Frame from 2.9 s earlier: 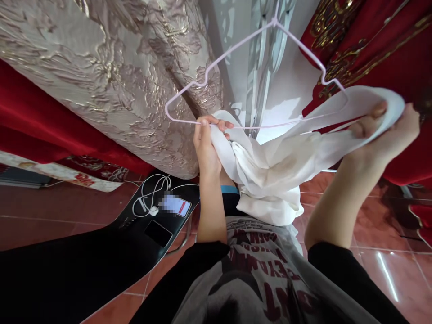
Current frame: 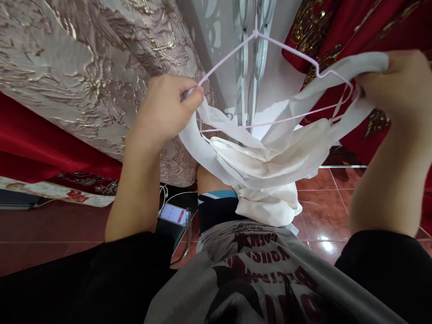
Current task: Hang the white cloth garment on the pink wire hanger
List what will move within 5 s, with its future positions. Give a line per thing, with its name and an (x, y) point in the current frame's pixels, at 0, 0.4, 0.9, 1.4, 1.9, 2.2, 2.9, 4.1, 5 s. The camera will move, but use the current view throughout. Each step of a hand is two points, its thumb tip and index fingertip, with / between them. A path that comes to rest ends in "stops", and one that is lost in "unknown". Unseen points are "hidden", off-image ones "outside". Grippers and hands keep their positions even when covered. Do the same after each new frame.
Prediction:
pink wire hanger: (263, 124) (255, 124) (249, 124) (244, 133) (246, 136) (244, 134) (243, 135) (252, 130) (251, 134)
white cloth garment: (269, 162) (255, 166) (257, 165) (251, 171) (251, 168) (250, 168) (254, 172) (264, 168) (264, 174)
left hand: (197, 90)/(183, 107) (196, 90)/(185, 110) (211, 116)/(198, 85) (230, 136)/(200, 119) (179, 117)/(162, 100) (183, 138)/(168, 107) (201, 129)/(212, 135) (212, 130)/(217, 140) (207, 130)/(213, 141)
right hand: (362, 91)/(353, 87) (291, 130)/(303, 128) (253, 129)/(248, 118) (253, 137)/(247, 135) stops

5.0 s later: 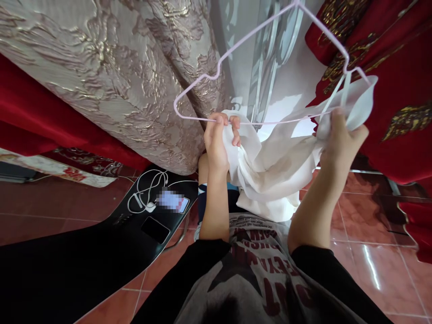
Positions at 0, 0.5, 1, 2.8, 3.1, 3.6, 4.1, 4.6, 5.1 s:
pink wire hanger: (270, 123) (273, 123) (274, 121) (285, 114) (281, 115) (268, 106) (266, 127) (261, 124) (258, 124)
white cloth garment: (275, 169) (282, 165) (281, 170) (286, 165) (279, 161) (272, 161) (269, 167) (265, 163) (266, 170)
left hand: (222, 114)/(226, 127) (222, 114)/(225, 128) (225, 114)/(228, 127) (213, 80)/(231, 74) (219, 84)/(227, 77) (225, 92)/(216, 70) (255, 126)/(219, 99) (186, 70)/(179, 53) (214, 120)/(218, 119)
right hand: (339, 108)/(334, 120) outside/(391, 38) (406, 135)/(379, 122) unknown

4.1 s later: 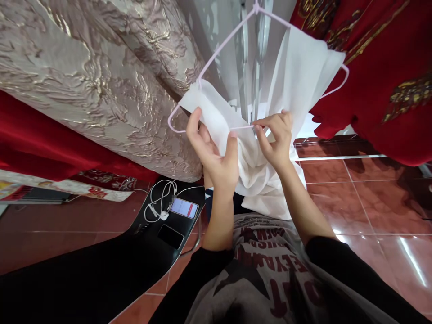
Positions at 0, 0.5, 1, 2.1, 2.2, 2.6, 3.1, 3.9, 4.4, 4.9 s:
pink wire hanger: (251, 127) (249, 124) (246, 125) (251, 121) (251, 121) (253, 122) (251, 122) (256, 121) stops
white cloth garment: (257, 167) (257, 162) (260, 169) (271, 161) (270, 161) (267, 163) (268, 164) (270, 163) (272, 160) (274, 163)
left hand: (237, 128)/(198, 109) (167, 88)/(156, 76) (202, 128)/(207, 126) (214, 121)/(217, 131) (213, 120)/(217, 132) (211, 123)/(216, 132) (211, 122)/(214, 131) (206, 118)/(214, 130) (208, 120)/(215, 131) (209, 122)/(213, 131)
right hand: (259, 126)/(254, 128) (257, 124)/(253, 126) (255, 127)/(249, 127) (320, 94)/(309, 99) (325, 94)/(316, 99) (310, 93)/(317, 118) (287, 103)/(294, 95) (308, 86)/(329, 96) unknown

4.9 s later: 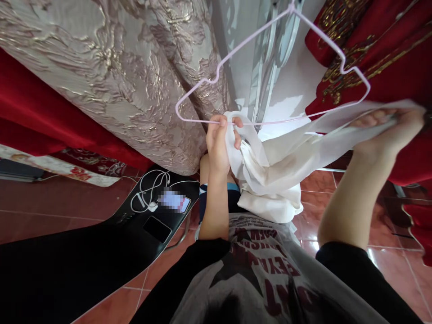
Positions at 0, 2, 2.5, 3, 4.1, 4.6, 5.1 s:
pink wire hanger: (271, 122) hidden (283, 116) (277, 111) (261, 125) (257, 124) (263, 123)
white cloth garment: (280, 167) hidden (275, 158) (273, 160) (264, 165) (270, 171) (271, 167)

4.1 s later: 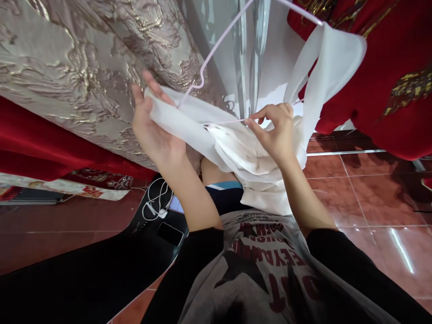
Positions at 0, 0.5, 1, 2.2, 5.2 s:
pink wire hanger: (248, 120) (241, 119) (248, 117) (263, 113) (273, 103)
white cloth garment: (258, 160) (262, 166) (264, 161) (265, 161) (271, 156)
left hand: (150, 100)/(139, 89) (200, 114)/(208, 122) (198, 116)/(209, 124) (208, 115)/(217, 124) (206, 83)/(217, 78)
right hand: (248, 119)/(254, 124) (251, 133)/(245, 118) (292, 113)/(318, 94) (285, 99)/(271, 101) (377, 6)/(338, 73)

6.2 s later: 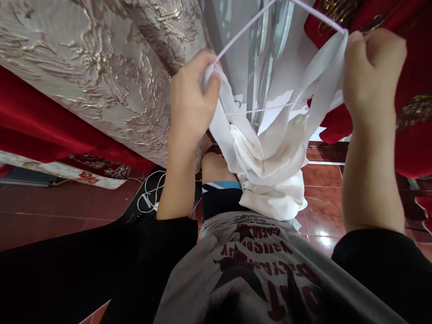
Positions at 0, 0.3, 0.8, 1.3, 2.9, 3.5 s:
pink wire hanger: (277, 107) (276, 107) (272, 103) (270, 112) (278, 115) (275, 117)
white cloth garment: (273, 160) (274, 159) (269, 158) (268, 161) (279, 153) (281, 153)
left hand: (221, 78)/(226, 77) (225, 78)/(225, 71) (214, 105)/(208, 57) (166, 91)/(147, 79) (230, 120)/(236, 122) (225, 118)/(231, 119)
right hand: (355, 36)/(367, 63) (349, 26)/(329, 43) (286, 106)/(286, 77) (264, 114)/(259, 118) (313, 108)/(313, 117) unknown

